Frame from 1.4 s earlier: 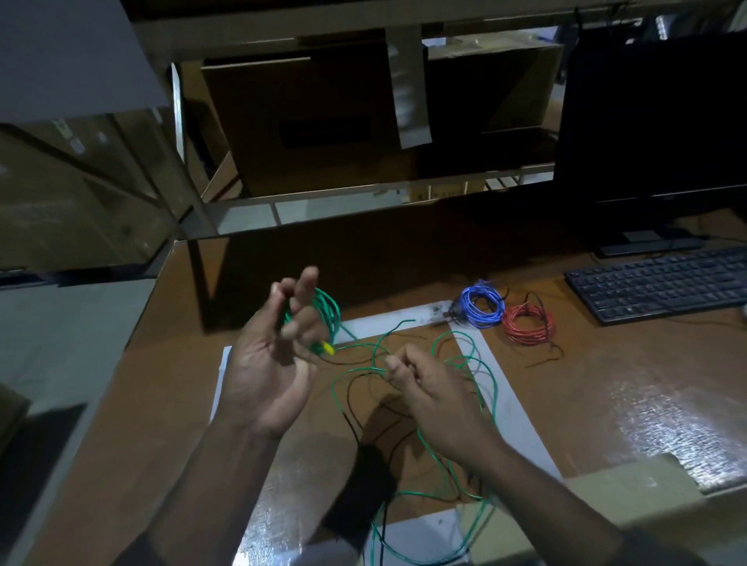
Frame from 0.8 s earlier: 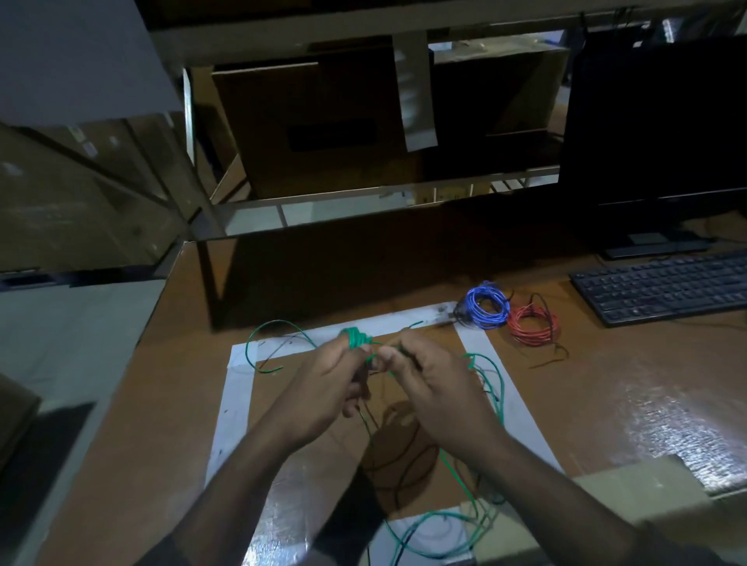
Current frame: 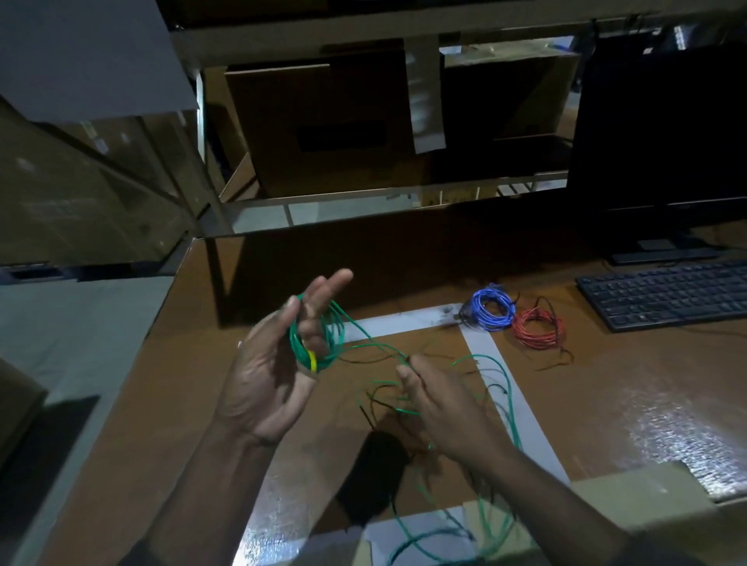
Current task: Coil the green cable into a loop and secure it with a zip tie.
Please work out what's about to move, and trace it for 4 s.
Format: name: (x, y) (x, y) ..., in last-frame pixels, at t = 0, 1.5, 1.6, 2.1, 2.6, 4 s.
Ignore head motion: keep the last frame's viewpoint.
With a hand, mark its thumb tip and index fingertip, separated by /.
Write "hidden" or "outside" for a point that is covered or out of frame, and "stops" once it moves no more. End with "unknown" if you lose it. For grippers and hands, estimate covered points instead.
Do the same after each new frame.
green cable with yellow tip: (320, 335) (344, 330) (343, 326) (313, 313) (358, 338) (320, 299)
left hand: (302, 298)/(327, 279) (320, 298)/(340, 301) (319, 298)/(340, 293) (320, 290)/(330, 286) (377, 329)/(373, 373) (349, 297)/(361, 305)
right hand: (401, 363)/(411, 384) (397, 322)/(408, 348) (396, 329)/(406, 353) (384, 376)/(386, 381) (378, 353)/(379, 361) (382, 333)/(377, 346)

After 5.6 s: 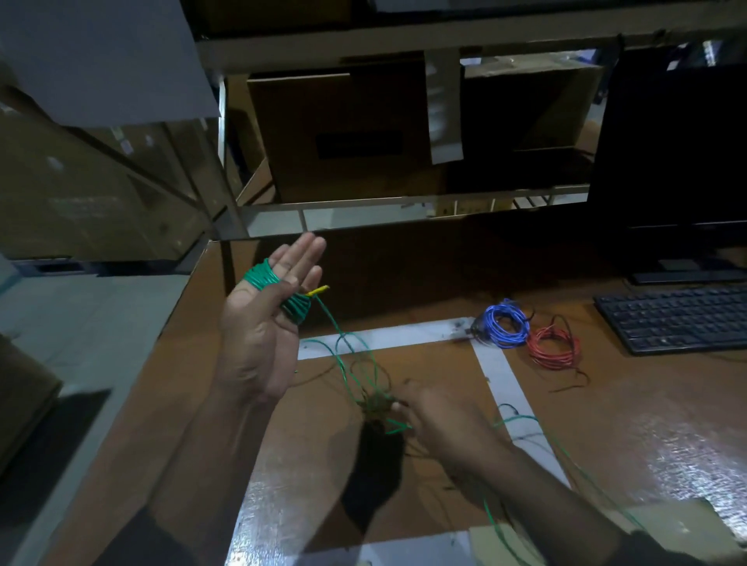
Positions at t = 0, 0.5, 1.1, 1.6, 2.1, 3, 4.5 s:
green cable with yellow tip: (279, 292) (318, 320) (300, 306) (330, 323) (380, 348) (282, 299) (311, 310)
left hand: (300, 279)/(294, 242) (343, 323)/(356, 341) (273, 274)/(278, 275) (360, 321)/(367, 353) (369, 317)/(382, 345) (269, 266)/(283, 253) (284, 285)/(289, 286)
right hand: (396, 399)/(391, 403) (385, 375)/(385, 398) (416, 366)/(424, 389) (398, 388)/(399, 395) (413, 335)/(413, 346) (392, 367)/(385, 369) (385, 327)/(392, 353)

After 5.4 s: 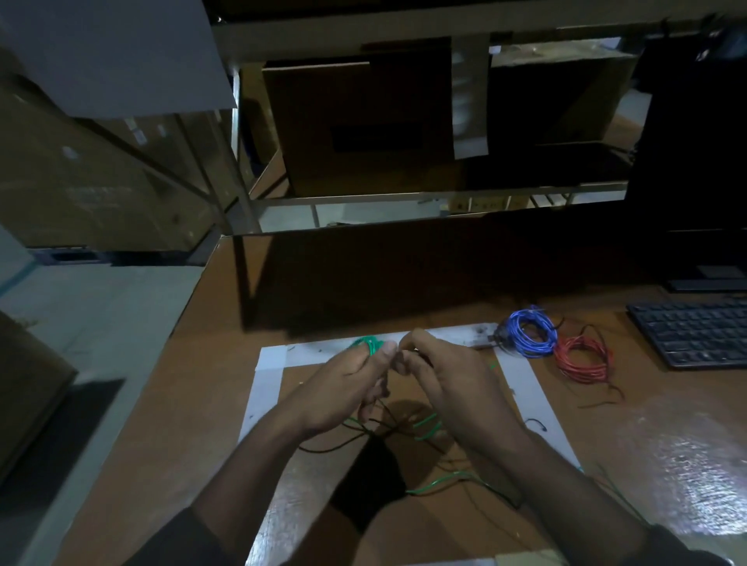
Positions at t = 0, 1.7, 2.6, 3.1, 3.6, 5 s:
green cable with yellow tip: (368, 347) (357, 332) (400, 351) (404, 350) (416, 353) (429, 341)
left hand: (394, 341)/(394, 375) (383, 329)/(391, 358) (402, 331)/(410, 352) (401, 321)/(414, 337) (409, 327)/(430, 336) (432, 330)/(421, 313)
right hand: (398, 352)/(403, 356) (399, 356)/(410, 365) (424, 312)/(412, 326) (429, 309)/(417, 316) (451, 288)/(435, 307) (454, 312)/(451, 311)

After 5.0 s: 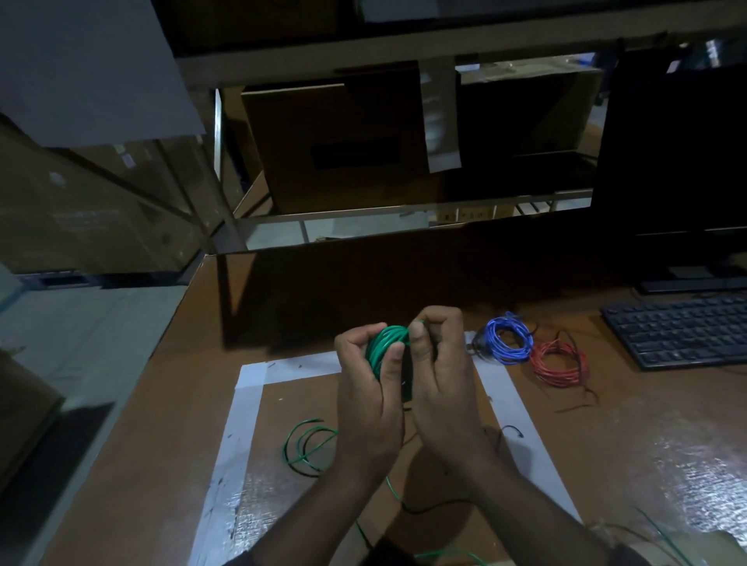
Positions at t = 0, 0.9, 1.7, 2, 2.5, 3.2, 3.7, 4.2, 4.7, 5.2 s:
green cable with yellow tip: (390, 352) (428, 358) (419, 351) (420, 365) (416, 349) (427, 342) (428, 327) (451, 342) (451, 327) (480, 347)
left hand: (394, 341)/(383, 325) (412, 331)/(422, 319) (406, 330)/(411, 322) (402, 337)/(407, 319) (397, 321)/(408, 305) (403, 320)/(425, 312) (410, 310)/(429, 303) (434, 317)/(452, 325) (435, 311)/(438, 314) (466, 311)/(478, 343)
right hand: (413, 322)/(409, 322) (432, 313)/(417, 311) (423, 350)/(439, 301) (425, 360)/(433, 319) (423, 334)/(423, 325) (456, 300)/(449, 310) (447, 302)/(431, 313) (458, 299)/(455, 329) (455, 322)/(459, 310) (477, 332)/(463, 330)

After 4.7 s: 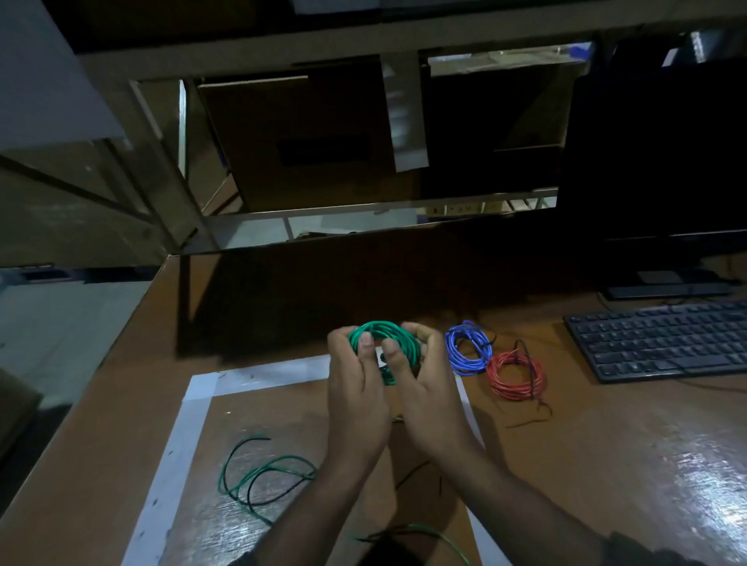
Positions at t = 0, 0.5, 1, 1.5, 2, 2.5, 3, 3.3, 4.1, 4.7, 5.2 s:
green cable with yellow tip: (385, 347) (418, 367) (414, 363) (411, 354) (414, 368) (422, 366) (471, 398) (474, 404) (439, 373) (416, 367) (410, 363)
thin black zip tie: (540, 420) (540, 420) (540, 420) (540, 420) (540, 420) (540, 420) (540, 420) (528, 414) (488, 393) (449, 388) (434, 390)
left hand: (366, 331)/(373, 332) (399, 330)/(415, 363) (391, 329)/(418, 351) (409, 330)/(413, 330) (388, 337)/(404, 341) (391, 339)/(412, 354) (464, 354)/(477, 386) (454, 363)/(464, 393) (419, 347)/(430, 363) (397, 339)/(416, 350) (393, 338)/(411, 345)
right hand: (388, 342)/(399, 327) (417, 350)/(406, 346) (430, 333)/(410, 322) (432, 337)/(417, 315) (433, 343)/(410, 333) (442, 344)/(428, 343) (482, 369)/(466, 376) (520, 390)/(510, 392) (501, 392)/(494, 391) (464, 401)/(449, 388) (436, 395)/(433, 389)

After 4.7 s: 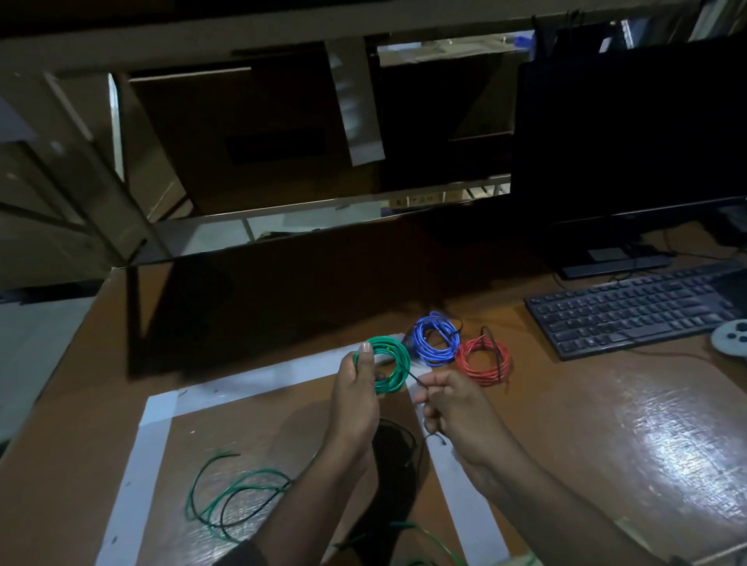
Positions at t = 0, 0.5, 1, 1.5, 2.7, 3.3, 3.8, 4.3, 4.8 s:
green cable with yellow tip: (384, 364) (378, 361) (367, 353) (388, 348) (398, 353) (398, 361) (406, 372) (393, 378) (394, 377)
thin black zip tie: (419, 382) (404, 385) (390, 379) (393, 357) (403, 364) (409, 360) (415, 357) (421, 360) (425, 361)
left hand: (363, 337)/(384, 347) (358, 337)/(378, 343) (348, 327)/(367, 337) (353, 327)/(389, 339) (382, 315)/(398, 321) (386, 326)/(405, 333) (406, 342)/(427, 350) (406, 344)/(422, 350) (411, 347)/(421, 354)
right hand: (434, 393)/(418, 382) (406, 391)/(403, 384) (388, 392)/(386, 386) (387, 361)/(405, 361) (404, 375)/(401, 363) (415, 353)/(416, 336) (423, 351)/(430, 342) (431, 361)/(433, 348) (436, 360)/(435, 350)

